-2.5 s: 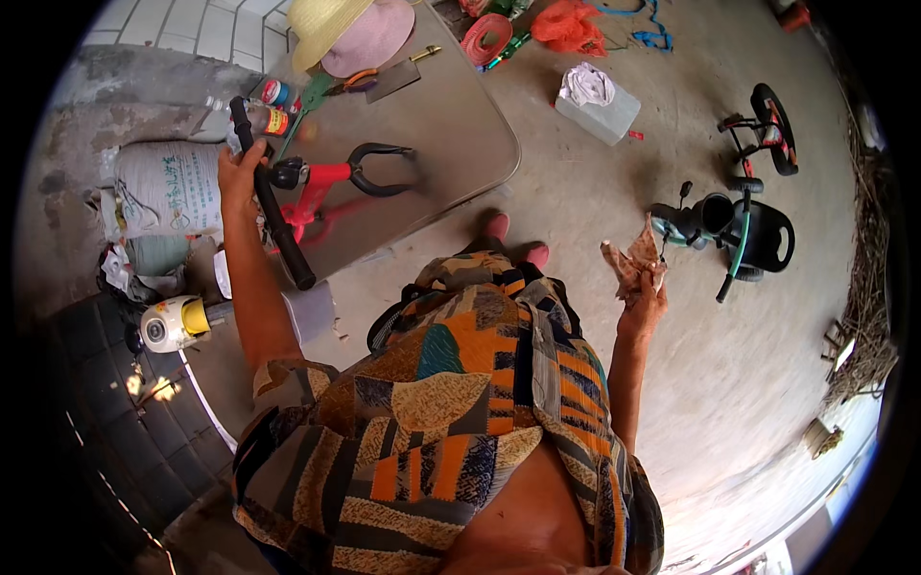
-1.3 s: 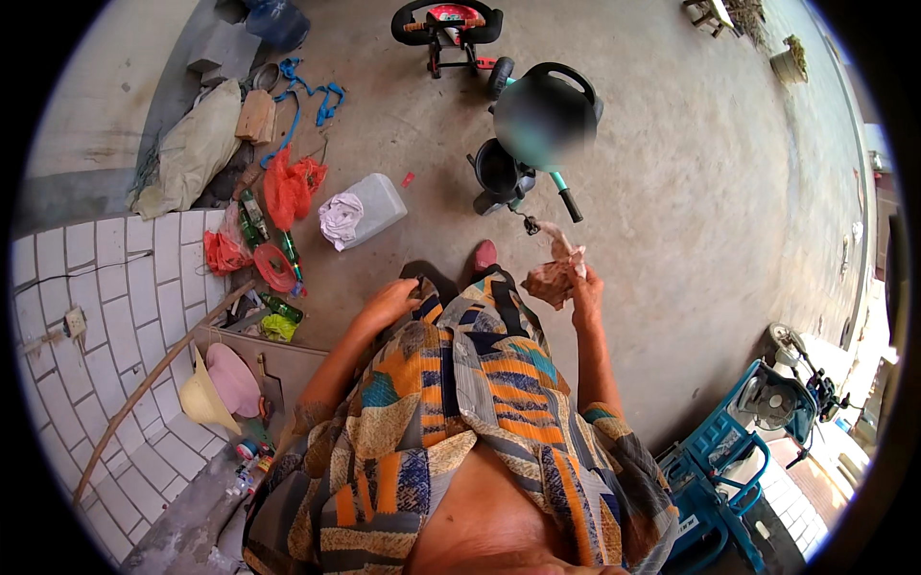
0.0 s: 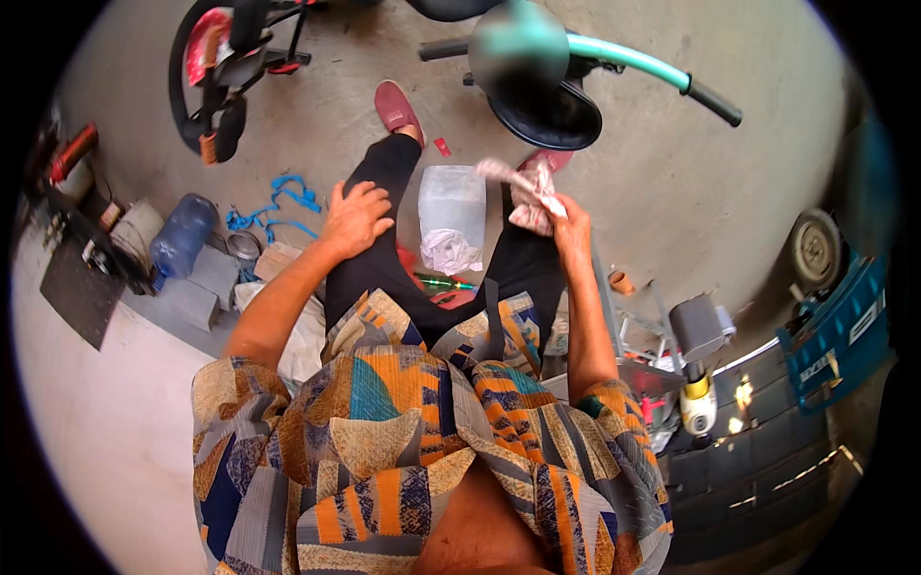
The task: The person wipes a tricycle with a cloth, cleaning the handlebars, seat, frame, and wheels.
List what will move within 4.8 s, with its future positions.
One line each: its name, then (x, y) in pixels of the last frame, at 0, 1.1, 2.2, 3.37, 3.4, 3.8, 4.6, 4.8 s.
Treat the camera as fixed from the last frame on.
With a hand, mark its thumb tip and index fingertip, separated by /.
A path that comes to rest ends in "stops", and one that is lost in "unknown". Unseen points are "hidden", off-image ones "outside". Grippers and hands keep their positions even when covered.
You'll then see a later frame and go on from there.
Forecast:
pink patterned cloth: (530, 197) (664, 185) (648, 251) (619, 122) (651, 140) (753, 105) (770, 138) (723, 159)
teal and black tricycle: (525, 65) (525, 65) (525, 65) (627, 0) outside (638, 44) (602, 66) (578, 67)
left hand: (386, 223)/(385, 206) (340, 228)/(347, 183) (368, 189)/(346, 170) (546, 141)/(521, 104) (551, 154)/(530, 114) (527, 176)/(516, 151) (511, 217)/(502, 197) (471, 225)/(453, 213)
right hand: (552, 206)/(547, 197) (654, 227)/(654, 201) (704, 282)/(731, 277) (605, 170)/(609, 160) (555, 170)/(552, 159) (773, 143)/(795, 134) (756, 154)/(790, 152) (733, 168)/(773, 168)

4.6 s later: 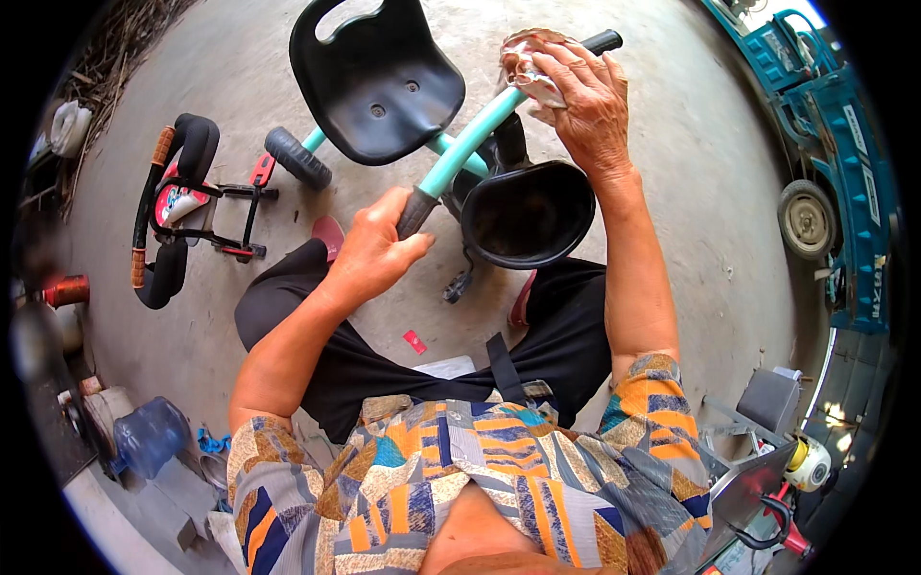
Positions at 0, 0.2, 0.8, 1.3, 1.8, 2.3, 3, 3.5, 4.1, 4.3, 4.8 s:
pink patterned cloth: (530, 66) (513, 94) (586, 90) (539, 62) (561, 91) (554, 118) (580, 100) (572, 104) (566, 103) (572, 94) (562, 123)
teal and black tricycle: (472, 155) (458, 164) (465, 173) (464, 178) (464, 177) (458, 172) (465, 174) stops
left hand: (428, 236)/(413, 220) (399, 255)/(382, 247) (394, 256)/(363, 253) (391, 256)/(365, 255) (391, 253)/(367, 251) (387, 249)/(363, 247) (390, 253)/(366, 252) stops
right hand: (547, 88)/(536, 55) (528, 96)/(527, 63) (624, 66)/(624, 59) (625, 74)/(611, 59) (629, 76)/(612, 66) (621, 80)/(603, 71) (604, 91)/(595, 66) (598, 90)/(588, 69) (581, 89)/(575, 79) (639, 74)/(626, 65) (582, 72)/(564, 92)

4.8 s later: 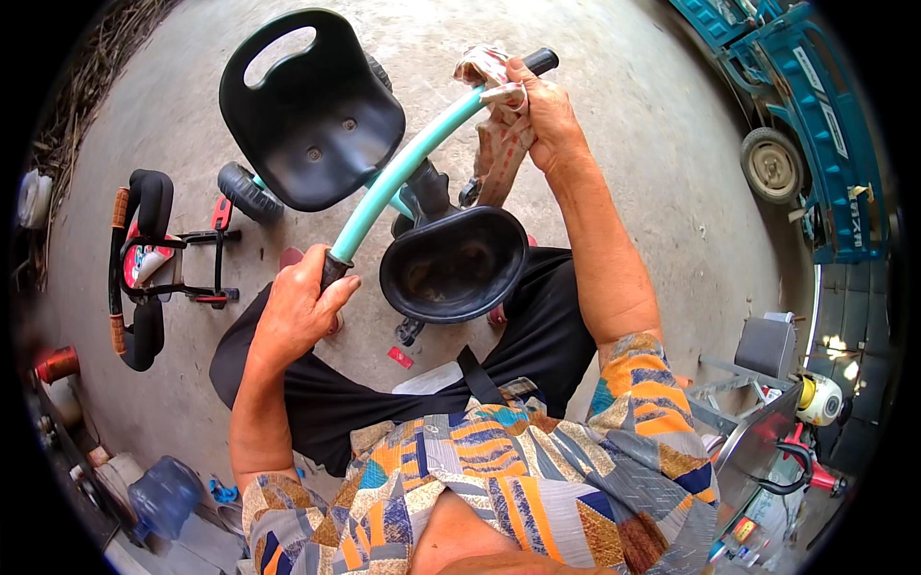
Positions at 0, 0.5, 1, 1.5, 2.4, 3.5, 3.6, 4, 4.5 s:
pink patterned cloth: (501, 115) (528, 101) (500, 86) (520, 96) (380, 194) (378, 223) (385, 222) (395, 214) (333, 201)
left hand: (353, 279)/(327, 280) (353, 281)/(327, 278) (357, 280)/(328, 278) (358, 279)/(327, 278) (366, 282)/(349, 268) (284, 232)/(325, 237) (285, 228)/(333, 238) (362, 266)/(364, 241) (261, 228)/(267, 240)
right hand: (512, 59)/(498, 84) (564, 48)/(562, 42) (518, 84)/(504, 69) (487, 103)/(480, 98) (351, 254)/(334, 240) (353, 323)/(324, 302) (350, 341)/(322, 325) (357, 337)/(334, 329) (366, 309)/(334, 296)

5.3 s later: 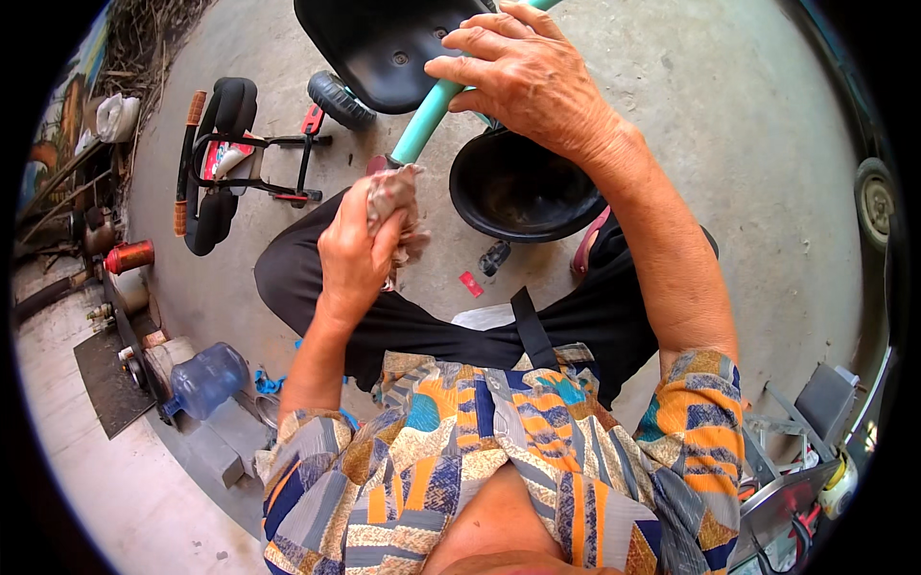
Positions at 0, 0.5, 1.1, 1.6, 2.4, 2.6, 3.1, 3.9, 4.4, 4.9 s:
pink patterned cloth: (394, 208) (417, 193) (430, 276) (480, 168) (462, 149) (536, 173) (510, 97) (507, 142) (583, 172) (532, 218)
teal and black tricycle: (482, 112) (490, 100) (500, 91) (486, 80) (500, 79) (500, 79) (478, 74) (486, 85) (489, 91) (495, 97)
left hand: (392, 207)/(377, 173) (392, 153)/(396, 146) (388, 254)/(391, 228) (484, 147)/(484, 117) (469, 206)/(504, 180) (470, 245)/(486, 199) (453, 170)/(453, 143) (451, 162)/(453, 137) (452, 161)/(460, 139) (455, 165)/(463, 146)
right hand: (459, 98)/(449, 66) (478, 70)/(487, 32) (505, 41)/(518, 5) (568, 117)/(589, 131) (493, 232)/(475, 158) (566, 167)/(556, 147) (479, 148)/(476, 134) (530, 156)/(529, 127) (607, 152)/(602, 124) (555, 258)/(557, 240)

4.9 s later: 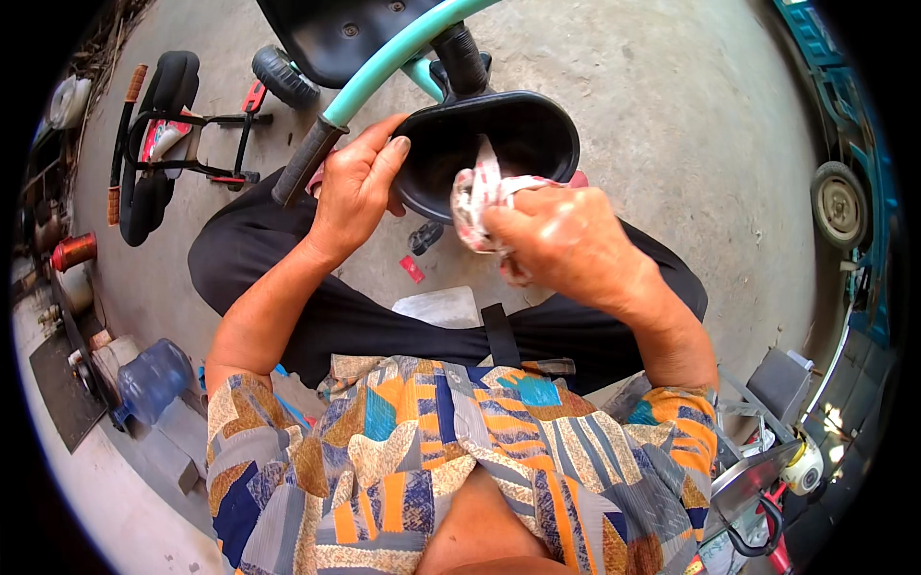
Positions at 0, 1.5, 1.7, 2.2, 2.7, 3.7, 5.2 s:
pink patterned cloth: (486, 201) (518, 223) (455, 223) (486, 283) (508, 219) hidden (469, 255)
teal and black tricycle: (453, 69) (460, 71) (463, 72) (459, 80) (455, 78) (492, 93) (445, 161)
left hand: (404, 141)/(413, 122) (405, 143)/(428, 134) (405, 145)/(426, 134) (414, 143)/(423, 139) (358, 141)/(342, 110) (408, 169)/(425, 160) (408, 164)/(410, 163)
right hand: (510, 245)/(514, 226) (532, 220)/(535, 209) (455, 232)/(466, 223) (500, 272)/(498, 265) (509, 206)/(513, 196) (552, 177)/(551, 169) (470, 249)/(467, 246)

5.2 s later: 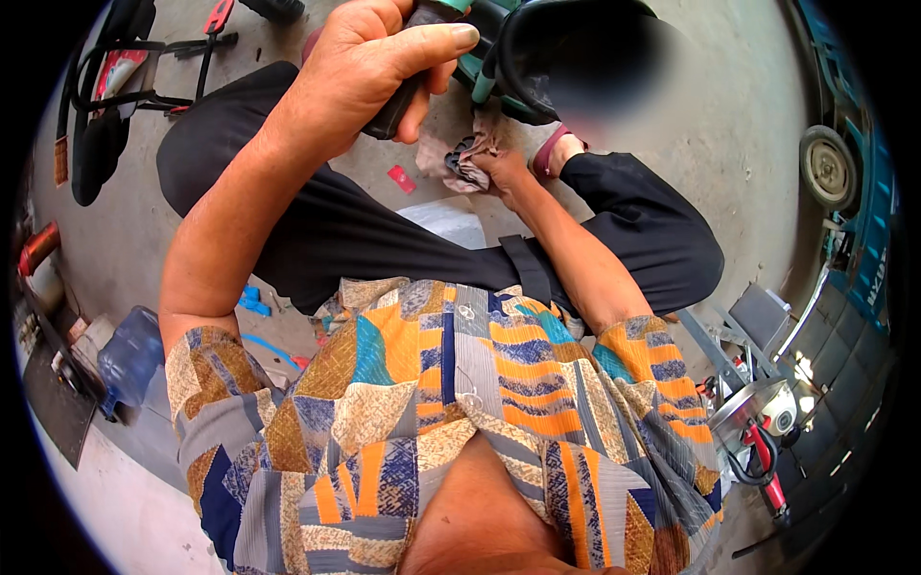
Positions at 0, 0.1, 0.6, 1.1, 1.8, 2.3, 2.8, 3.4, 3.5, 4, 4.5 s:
pink patterned cloth: (468, 161) (463, 163) (474, 149) (452, 183) (449, 156) (481, 143) (463, 181) (468, 165) (472, 161) (480, 166) (500, 138)
teal and black tricycle: (497, 36) (495, 37) (504, 39) (501, 40) (504, 41) (528, 47) (508, 43) (495, 42) (497, 41) (494, 23) outside
left hand: (466, 27)/(460, 30) (466, 28)/(461, 32) (476, 28)/(468, 30) (472, 27)/(458, 36) (480, 34)/(472, 32) (517, 56)/(514, 35) (486, 34)/(478, 32) (475, 34)/(466, 36) (479, 32)/(466, 35) (452, 30)/(461, 14) (319, 3)/outside
right hand: (469, 154)/(465, 151) (467, 165)/(460, 163) (473, 129)/(474, 125) (455, 179)/(457, 174) (457, 167)/(448, 145) (458, 182)/(461, 175) (457, 150)/(463, 145) (476, 130)/(472, 131) (495, 119)/(496, 112) (489, 140)/(495, 134) (511, 106)/(507, 88)

